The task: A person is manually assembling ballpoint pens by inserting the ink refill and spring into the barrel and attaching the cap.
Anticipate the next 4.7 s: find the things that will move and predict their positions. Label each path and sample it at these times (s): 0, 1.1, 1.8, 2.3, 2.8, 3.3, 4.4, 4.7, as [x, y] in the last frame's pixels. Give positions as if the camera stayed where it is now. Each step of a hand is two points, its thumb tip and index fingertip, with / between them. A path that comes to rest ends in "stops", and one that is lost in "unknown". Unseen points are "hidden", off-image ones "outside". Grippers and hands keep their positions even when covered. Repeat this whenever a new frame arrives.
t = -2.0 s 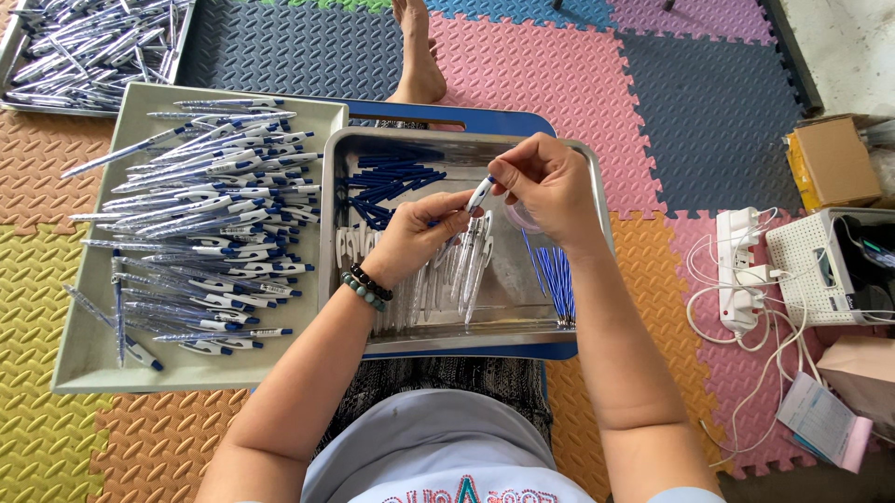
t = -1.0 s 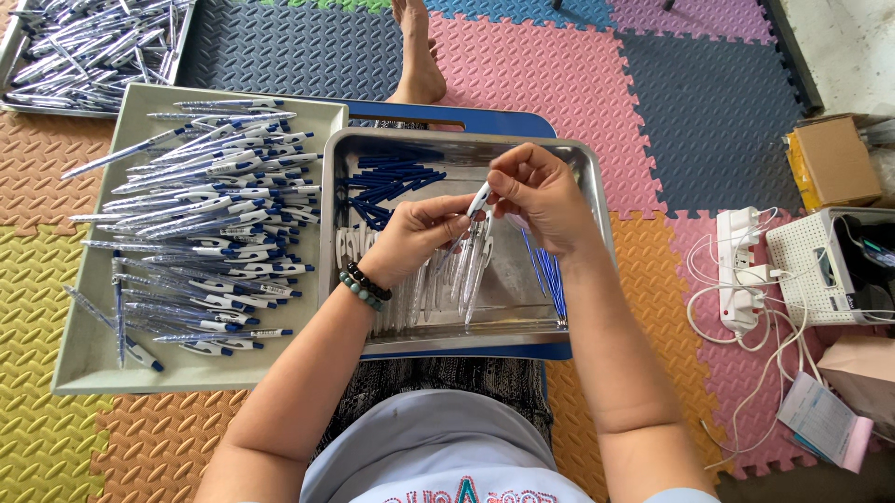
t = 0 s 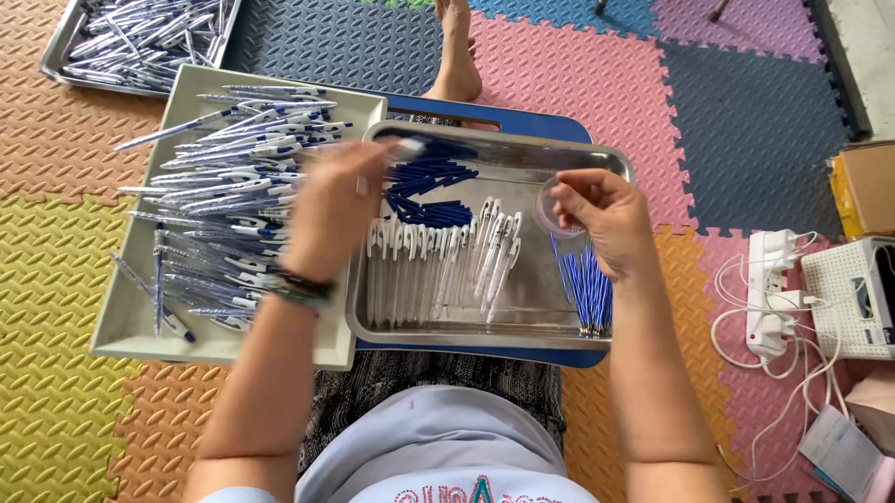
clear pen barrel with white clip: hidden hidden [489, 233] [500, 235] [511, 242] stops
small metal spring: hidden hidden [585, 191] [577, 195] [539, 199] hidden hidden hidden
left hand: [376, 178]/[397, 146] [497, 251]/[482, 235] [498, 247]/[497, 230] [512, 233]/[512, 219] [520, 237]/[525, 219] [513, 233]/[523, 210] [516, 235]/[531, 217] [514, 233]/[531, 213]
right hand: [556, 188]/[561, 176] [576, 214]/[576, 208] [578, 199]/[580, 181] [582, 189]/[588, 184] [542, 193]/[553, 185] [555, 232]/[554, 228] [600, 155]/[624, 141] [576, 164]/[593, 150]

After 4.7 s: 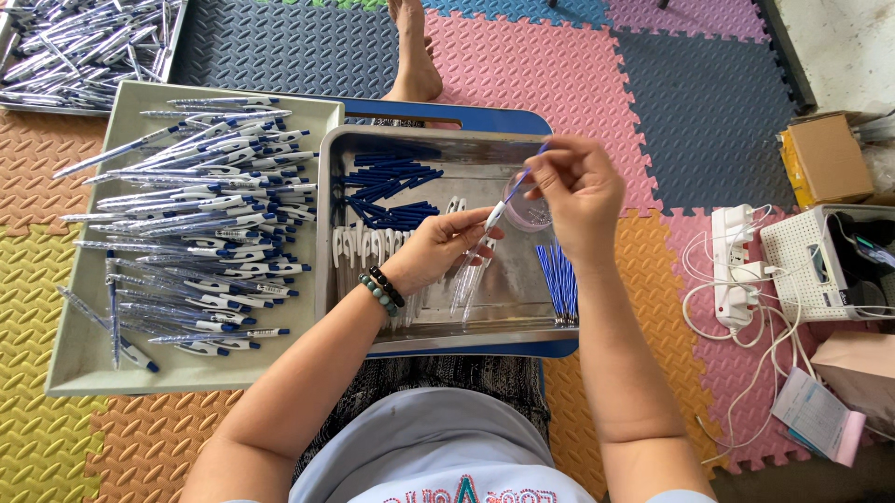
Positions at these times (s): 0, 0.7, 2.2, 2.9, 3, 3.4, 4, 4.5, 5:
clear pen barrel with white clip: [480, 239] [419, 175] [464, 226] [469, 232] [469, 232] [472, 232] [474, 228] stops
thin blue ink refill: [524, 173] [422, 189] hidden hidden hidden hidden hidden hidden hidden
dark blue pen plunger cap: hidden hidden [508, 177] [504, 182] [506, 181] [506, 181] [496, 176] [493, 185] [490, 187]
left hand: [482, 230]/[497, 209] [409, 164]/[417, 133] [464, 218]/[479, 197] [471, 224]/[486, 200] [472, 224]/[488, 201] [473, 225]/[490, 203] [473, 223]/[487, 200] stops
right hand: [534, 158]/[550, 143] [437, 200]/[436, 195] [505, 173]/[518, 151] [510, 172]/[513, 157] [511, 173]/[511, 159] [509, 171]/[508, 158] [502, 166]/[496, 153] [500, 174]/[501, 161] [493, 177]/[488, 166]

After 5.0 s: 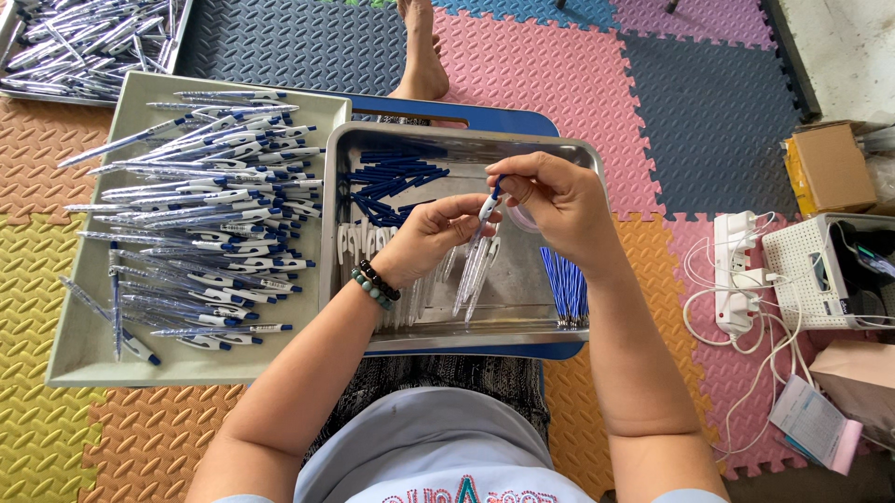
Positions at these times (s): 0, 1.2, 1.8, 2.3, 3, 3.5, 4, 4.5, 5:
clear pen barrel with white clip: [480, 225] [473, 237] [366, 152] [205, 123] hidden hidden hidden hidden hidden
clear pen barrel with white clip: hidden hidden [456, 237] [456, 237] [459, 219] [461, 222] [487, 232] stops
small metal spring: hidden hidden hidden hidden hidden [544, 190] [544, 191] [541, 193] [519, 191]
left hand: [481, 219]/[495, 196] [481, 228]/[495, 208] [354, 169]/[382, 146] [253, 146]/[263, 132] [450, 239]/[452, 240] [461, 247]/[456, 239] [483, 248]/[487, 234] stops
right hand: [502, 177]/[497, 166] [503, 192]/[507, 192] [526, 196]/[528, 191] [536, 203]/[539, 200] [539, 213]/[539, 205] [546, 187]/[549, 184] [550, 184]/[558, 179] [541, 187]/[550, 175] [520, 180]/[531, 172]

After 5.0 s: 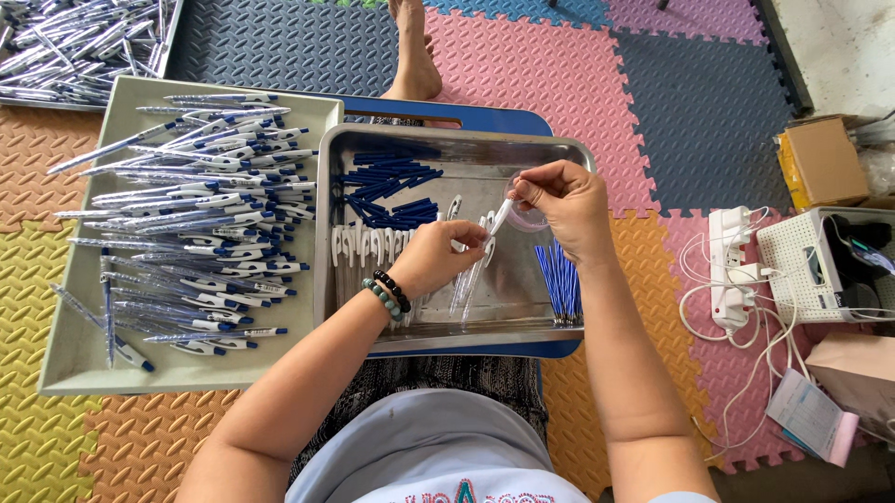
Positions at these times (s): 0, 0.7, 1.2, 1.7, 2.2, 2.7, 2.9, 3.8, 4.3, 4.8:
clear pen barrel with white clip: [487, 236] [487, 240] [479, 231] [492, 244] [493, 247] [494, 248] [492, 244] [438, 173] [469, 217] [475, 224]
thin blue ink refill: hidden hidden [547, 278] [534, 210] [542, 227] [561, 187] [538, 191] [439, 183] hidden hidden
left hand: [478, 254]/[486, 237] [479, 253]/[489, 234] [481, 237]/[485, 213] [490, 255]/[501, 234] [491, 259]/[504, 234] [492, 261]/[508, 236] [490, 256]/[504, 231] [442, 187]/[443, 155] [470, 229]/[474, 200] [474, 235]/[479, 206]
right hand: [514, 181]/[524, 173] [527, 197]/[532, 194] [540, 263]/[542, 262] [527, 207]/[527, 206] [538, 205]/[537, 196] [576, 167]/[585, 158] [545, 176]/[551, 165] [446, 208]/[445, 205] [506, 155]/[515, 125] [516, 155]/[519, 139]

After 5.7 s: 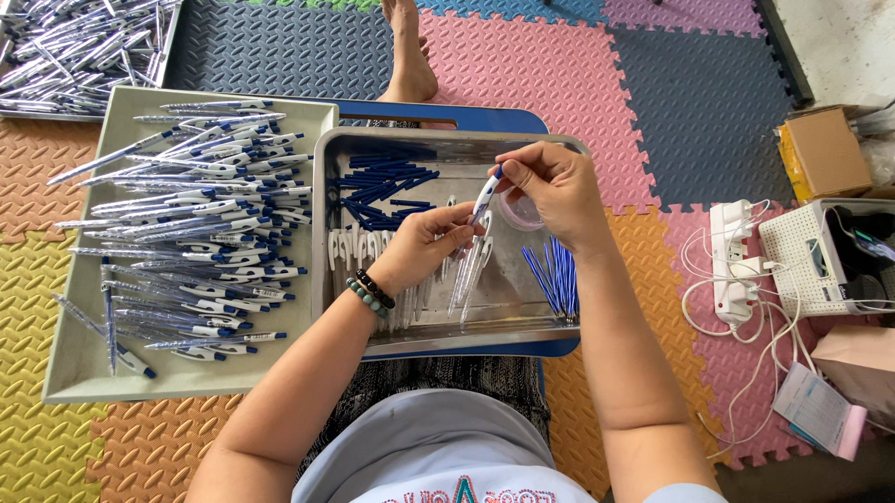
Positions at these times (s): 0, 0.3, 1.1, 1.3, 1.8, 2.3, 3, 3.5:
clear pen barrel with white clip: [471, 219] [473, 217] [472, 221] [472, 222] [474, 222] [416, 171] [181, 153] [188, 156]
left hand: [471, 231]/[478, 202] [469, 232]/[478, 203] [469, 234]/[477, 205] [469, 234]/[477, 205] [470, 237]/[480, 208] [393, 192]/[409, 173] [242, 164]/[262, 157] [420, 234]/[415, 225]
right hand: [502, 162]/[501, 157] [497, 167]/[499, 166] [493, 167]/[499, 171] [496, 169]/[499, 171] [497, 171]/[503, 174] [524, 169]/[523, 158] [528, 205]/[529, 199] [529, 207]/[530, 203]

